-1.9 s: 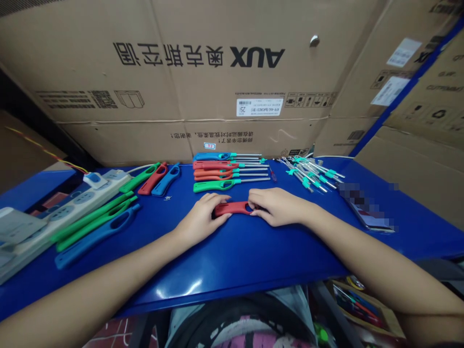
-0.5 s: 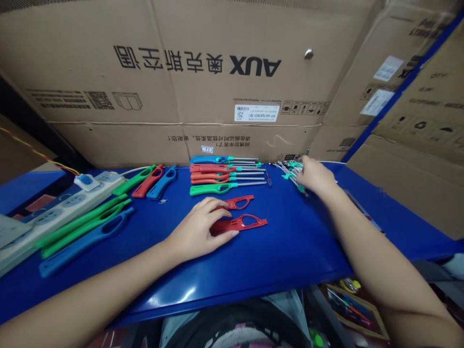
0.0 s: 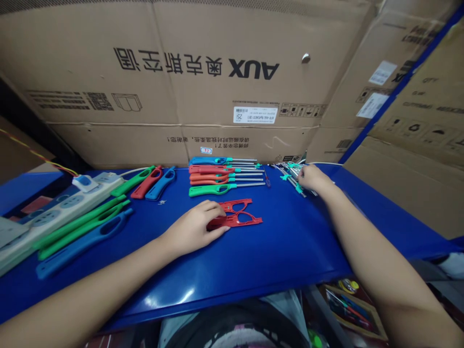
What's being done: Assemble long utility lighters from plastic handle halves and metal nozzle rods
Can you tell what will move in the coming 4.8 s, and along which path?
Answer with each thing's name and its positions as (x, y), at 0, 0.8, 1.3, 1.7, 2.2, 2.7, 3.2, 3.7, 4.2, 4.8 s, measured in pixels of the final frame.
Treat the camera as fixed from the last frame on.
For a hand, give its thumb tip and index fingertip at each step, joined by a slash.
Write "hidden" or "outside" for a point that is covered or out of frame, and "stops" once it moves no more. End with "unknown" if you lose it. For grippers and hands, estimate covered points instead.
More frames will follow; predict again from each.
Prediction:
red lighter handle half (base shell): (232, 220) (226, 217) (222, 215) (223, 215) (219, 215) (225, 216) stops
metal nozzle rod with teal collar and wires: (303, 174) (258, 191) (261, 194) (260, 194) (262, 212) (262, 208) (264, 213) stops
left hand: (228, 226)/(228, 220) (222, 224)/(222, 217) (217, 222)/(217, 214) (221, 210)/(215, 199) (221, 207)/(221, 207) (221, 211)/(225, 207) (219, 211)/(225, 209) (222, 214)/(227, 212) (220, 210)/(223, 207) (220, 216)/(225, 214)
right hand: (299, 178)/(299, 180) (257, 194)/(256, 192) (255, 197)/(258, 195) (255, 197)/(256, 195) (258, 218)/(255, 218) (259, 209)/(259, 211) (259, 216)/(259, 214) (262, 217)/(262, 218) (259, 213)/(259, 215) (255, 213)/(259, 217)

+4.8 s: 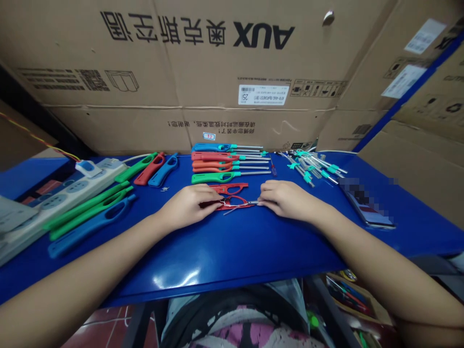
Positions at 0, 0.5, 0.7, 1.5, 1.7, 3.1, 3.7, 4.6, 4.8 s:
red lighter handle half (base shell): (225, 205) (225, 204) (227, 205) (227, 206) (228, 206) (227, 209) (230, 217) (233, 216) (234, 215)
left hand: (222, 205)/(228, 202) (221, 205)/(228, 204) (222, 203)/(229, 200) (224, 202)/(228, 202) (225, 207)/(230, 205) (224, 215)/(231, 202) (232, 224)/(239, 216) stops
right hand: (259, 202)/(263, 207) (260, 202)/(265, 208) (261, 202)/(266, 207) (262, 201)/(268, 206) (263, 201)/(269, 206) (260, 209)/(258, 205) (248, 219)/(239, 218) (255, 216)/(243, 213) (258, 211)/(249, 210)

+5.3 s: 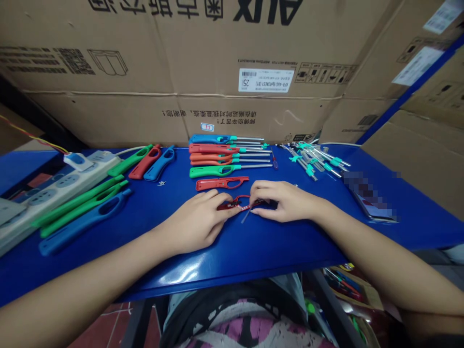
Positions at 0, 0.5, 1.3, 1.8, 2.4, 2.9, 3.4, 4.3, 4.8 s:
metal nozzle rod with teal collar and wires: (276, 194) (278, 194) (282, 202) (281, 203) (282, 203) (280, 203) (275, 200) stops
small teal plastic trigger: hidden (295, 158) (284, 161) (285, 164) (270, 171) (265, 183) (244, 203) (242, 205) (240, 207)
left hand: (227, 217)/(246, 210) (228, 215)/(246, 207) (221, 212)/(240, 197) (225, 214)/(240, 200) (227, 215)/(240, 201) (228, 212)/(236, 199) (227, 215)/(233, 207) stops
right hand: (257, 209)/(252, 207) (301, 160)/(300, 153) (288, 166)/(283, 163) (292, 164)/(286, 165) (273, 169)/(276, 168) (271, 185)/(274, 185) (255, 203)/(254, 205) (254, 202)/(250, 207) (251, 206)/(249, 208)

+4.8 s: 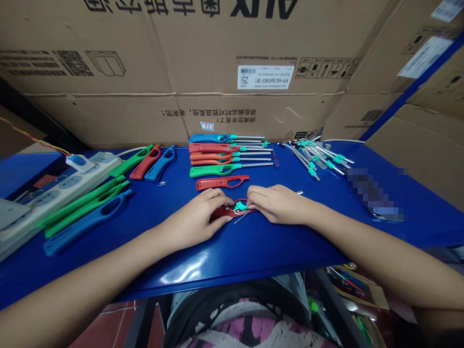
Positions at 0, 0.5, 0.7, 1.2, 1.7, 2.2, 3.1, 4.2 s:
left hand: (231, 215)/(236, 208) (232, 216)/(237, 208) (231, 217)/(239, 206) (231, 217)/(243, 203) (231, 218)/(243, 203) (230, 215)/(240, 201) (238, 210)/(238, 210) (233, 197)/(229, 203)
right hand: (252, 205)/(250, 207) (252, 207)/(252, 212) (252, 207)/(251, 211) (252, 208)/(251, 212) (252, 208)/(252, 213) (249, 212)/(245, 207) (247, 215)/(235, 201) (251, 201)/(251, 197)

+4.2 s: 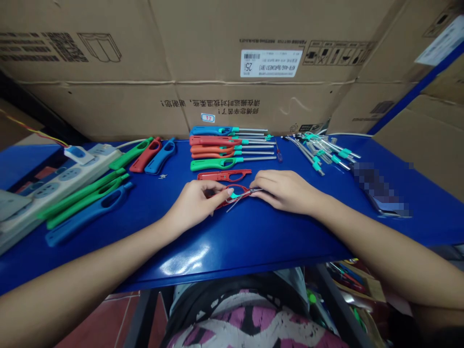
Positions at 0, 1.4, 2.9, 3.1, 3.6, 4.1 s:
small teal plastic trigger: (234, 196) (239, 199) (242, 203) stops
left hand: (235, 191)/(230, 197) (238, 199)/(234, 197) (240, 206)/(240, 202) stops
right hand: (253, 195)/(253, 191) (254, 196)/(253, 192) (253, 207)/(241, 200) (253, 208)/(241, 202) stops

